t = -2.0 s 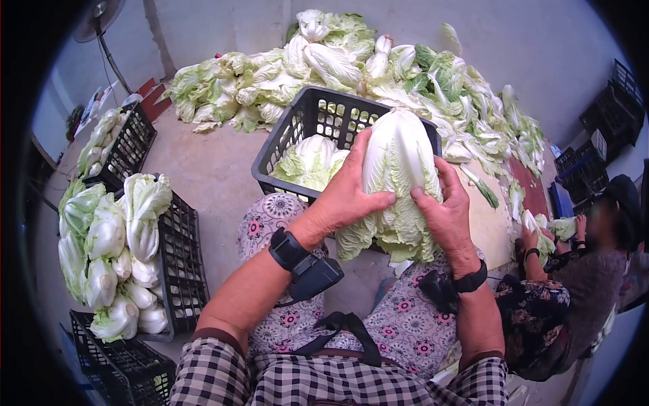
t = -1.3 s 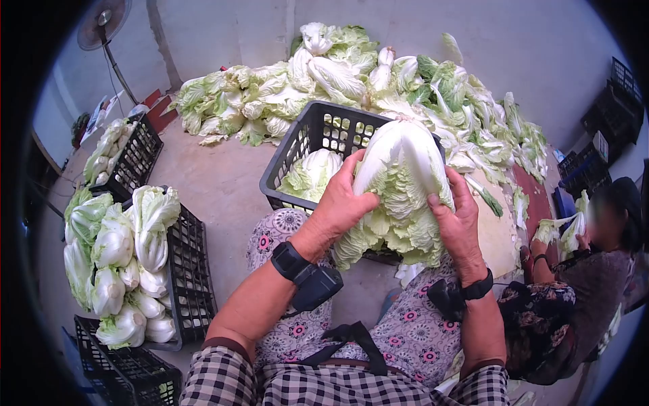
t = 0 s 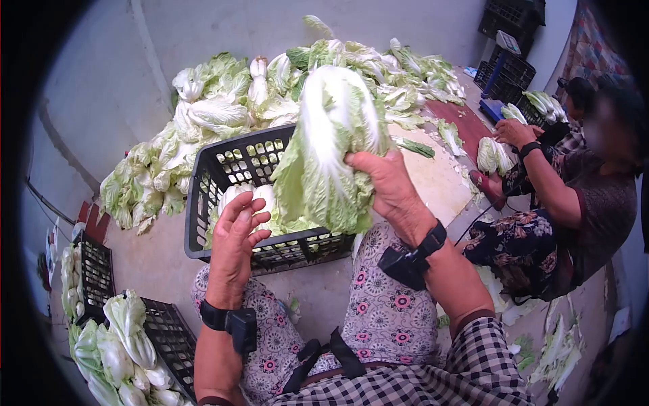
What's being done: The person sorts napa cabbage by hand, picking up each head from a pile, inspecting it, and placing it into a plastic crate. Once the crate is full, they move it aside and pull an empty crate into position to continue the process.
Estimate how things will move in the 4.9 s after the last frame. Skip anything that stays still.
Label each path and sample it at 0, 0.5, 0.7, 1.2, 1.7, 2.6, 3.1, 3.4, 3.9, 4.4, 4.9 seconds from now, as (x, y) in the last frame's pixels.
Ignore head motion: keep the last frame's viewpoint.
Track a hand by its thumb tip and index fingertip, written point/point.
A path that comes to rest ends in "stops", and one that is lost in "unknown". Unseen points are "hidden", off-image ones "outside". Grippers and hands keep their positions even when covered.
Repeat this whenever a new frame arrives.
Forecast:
napa cabbage with ruffled leaves: (333, 150) (445, 160) (429, 186) stops
napa cabbage with loose green leaves: (319, 205) (319, 205) (319, 205) (319, 205) (319, 205) (299, 186) (264, 212) (253, 227) (263, 222) (243, 203) (243, 213)
left hand: (249, 211)/(251, 196) (257, 206)/(261, 197) (260, 202)/(266, 194) (202, 241)/(210, 228) (164, 245)/(176, 242) (201, 239)/(206, 226) (243, 268)/(220, 204) (241, 237)/(219, 205) (238, 227)/(216, 199) (223, 214)/(194, 190) (226, 225)/(205, 194)
right hand: (347, 160)/(349, 126) (465, 146)/(472, 144) (433, 151)/(435, 149) (316, 148)/(321, 144) (302, 170)/(312, 160) (298, 163)/(296, 141) (257, 198)/(251, 121) (250, 237)/(235, 150) (288, 213)/(263, 159) (262, 241)/(263, 159) (255, 246)/(245, 183)

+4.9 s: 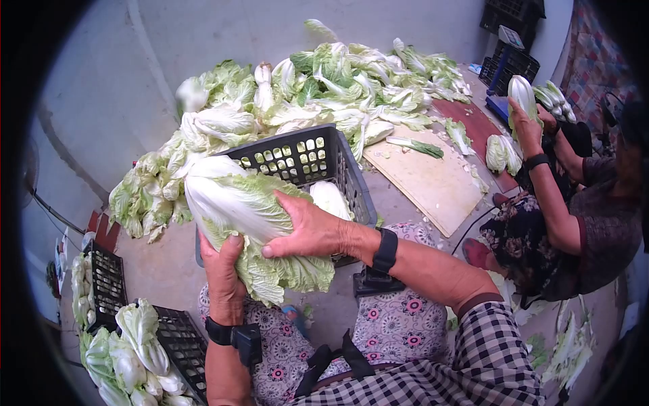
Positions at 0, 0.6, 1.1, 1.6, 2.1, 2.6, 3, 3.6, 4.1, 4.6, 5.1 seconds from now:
napa cabbage with loose green leaves: (253, 221) (230, 224) (270, 173) (407, 165) (432, 187) (430, 177) stops
large napa cabbage: (240, 224) (240, 224) (240, 224) (240, 224) (240, 224) (240, 224) (240, 224) (253, 241) (256, 231) (251, 217) (215, 159)
left hand: (237, 235)/(215, 204) (216, 231)/(198, 210) (234, 226)/(225, 198) (245, 230)/(248, 219) (256, 221)/(260, 213) (188, 196)/(194, 187) (221, 200)/(222, 200) (250, 202)/(238, 203) (256, 202)/(239, 194) (245, 203)/(234, 185) (199, 168)/(165, 132)
right hand: (266, 255)/(254, 192) (253, 276)/(245, 195) (282, 194)/(282, 154) (413, 167)/(411, 155) (440, 171)/(446, 170) (360, 178)/(354, 169) (344, 198)/(339, 188) (347, 194)/(340, 188) (348, 192)/(341, 187) (348, 194)/(342, 188) (338, 178)/(337, 156)

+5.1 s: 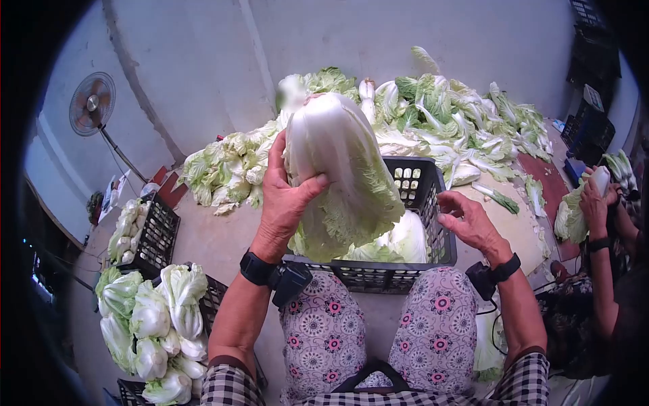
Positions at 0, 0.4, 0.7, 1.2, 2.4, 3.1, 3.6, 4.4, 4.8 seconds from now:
large napa cabbage: (340, 173) (404, 245) (377, 288) (378, 259) (381, 239) (373, 241) (394, 230) (448, 211) (519, 197)
left hand: (331, 180)/(293, 130) (403, 308)/(359, 192) (376, 334)/(351, 225) (387, 283)/(355, 209) (368, 256)/(346, 209) (355, 247)/(346, 221) (378, 258)/(370, 224) (363, 237)/(365, 222) (357, 232)/(361, 222)
right hand: (440, 220)/(441, 198) (409, 278)/(447, 180) (402, 298)/(415, 218) (400, 276)/(417, 196) (393, 258)/(416, 207) (400, 266)/(400, 223) (405, 256)/(399, 226) (470, 214)/(458, 193) (539, 189)/(531, 183)

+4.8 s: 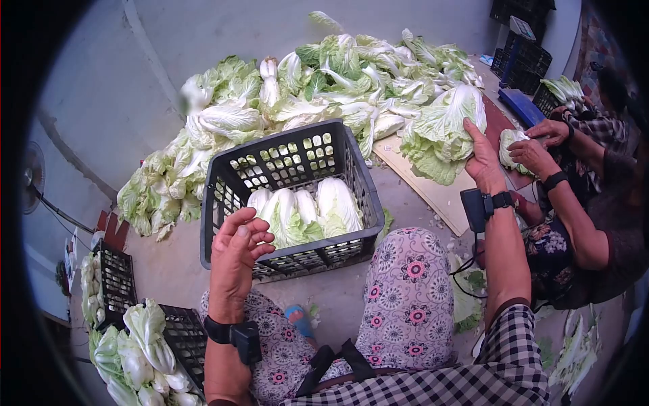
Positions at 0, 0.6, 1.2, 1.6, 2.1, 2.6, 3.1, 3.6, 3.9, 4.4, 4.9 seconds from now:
large napa cabbage: (444, 134) (540, 132) stops
broad leafy napa cabbage: (287, 217) (287, 217) (287, 217) (274, 229) (264, 235) (249, 164) (221, 390) (291, 263) (292, 240) (270, 246) (259, 231)
left hand: (244, 225)/(252, 212) (193, 191)/(205, 178) (216, 240)/(213, 234) (203, 241)/(206, 234) (208, 238)/(208, 232) (205, 232)/(208, 228) (241, 379)/(219, 241) (277, 265)/(256, 213) (299, 243)/(261, 197) (261, 241)/(252, 208) (282, 263)/(255, 215)
right hand: (464, 120)/(454, 116) (369, 131)/(365, 129) (273, 178)/(281, 172) (275, 192)/(289, 184) (254, 218)/(263, 209) (267, 141)/(276, 106) (203, 260)/(235, 110) (307, 239)/(301, 187) (308, 238)/(303, 184) (280, 240)/(286, 187) (295, 253)/(275, 199)

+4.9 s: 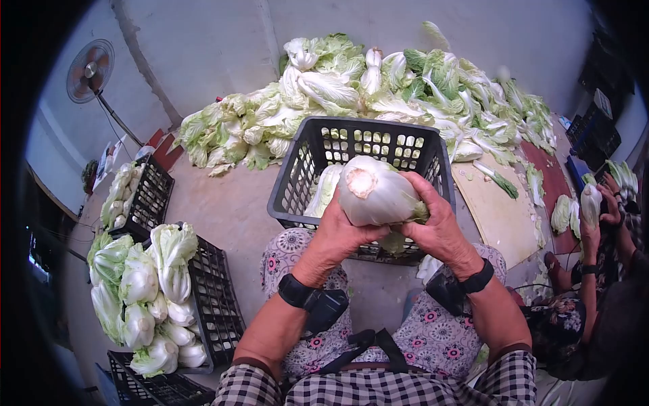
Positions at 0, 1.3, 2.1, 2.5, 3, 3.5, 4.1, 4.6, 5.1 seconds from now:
broad leafy napa cabbage: (378, 195) (362, 203) (362, 204) (377, 211) (371, 206) (370, 189) (497, 159) (505, 210) (505, 210)
left hand: (389, 231)/(369, 180) (371, 198)/(351, 172) (371, 196)/(353, 173) (365, 194)/(363, 184) (355, 193)/(352, 172) (389, 232)/(380, 206) (334, 177)/(340, 166) (354, 178)/(362, 167) (286, 165)/(304, 151)
right hand: (397, 227)/(403, 173) (406, 215)/(424, 162) (418, 205)/(424, 171) (422, 203)/(426, 175) (397, 245)/(386, 188) (410, 217)/(399, 185) (534, 157)/(523, 146) (543, 186)/(540, 186) (475, 139)/(475, 131)

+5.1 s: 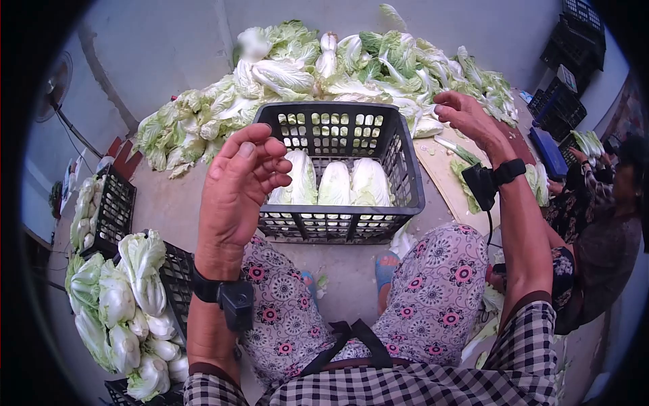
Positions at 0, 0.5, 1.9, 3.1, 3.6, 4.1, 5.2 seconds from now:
compact pale napa cabbage: (334, 185) (334, 185) (328, 188) (395, 174) (309, 144) (339, 148) (479, 168)
left hand: (246, 145)/(264, 129) (221, 172)/(237, 168) (218, 170)/(228, 172) (321, 195)/(366, 153) (288, 136)/(307, 127) (302, 133)/(316, 124) (319, 145)/(323, 141)
right hand: (439, 109)/(437, 103) (349, 127)/(353, 124) (317, 161)/(325, 155) (421, 73)/(404, 49) (324, 155)/(327, 111) (353, 162)/(366, 111) (490, 168)/(480, 165)

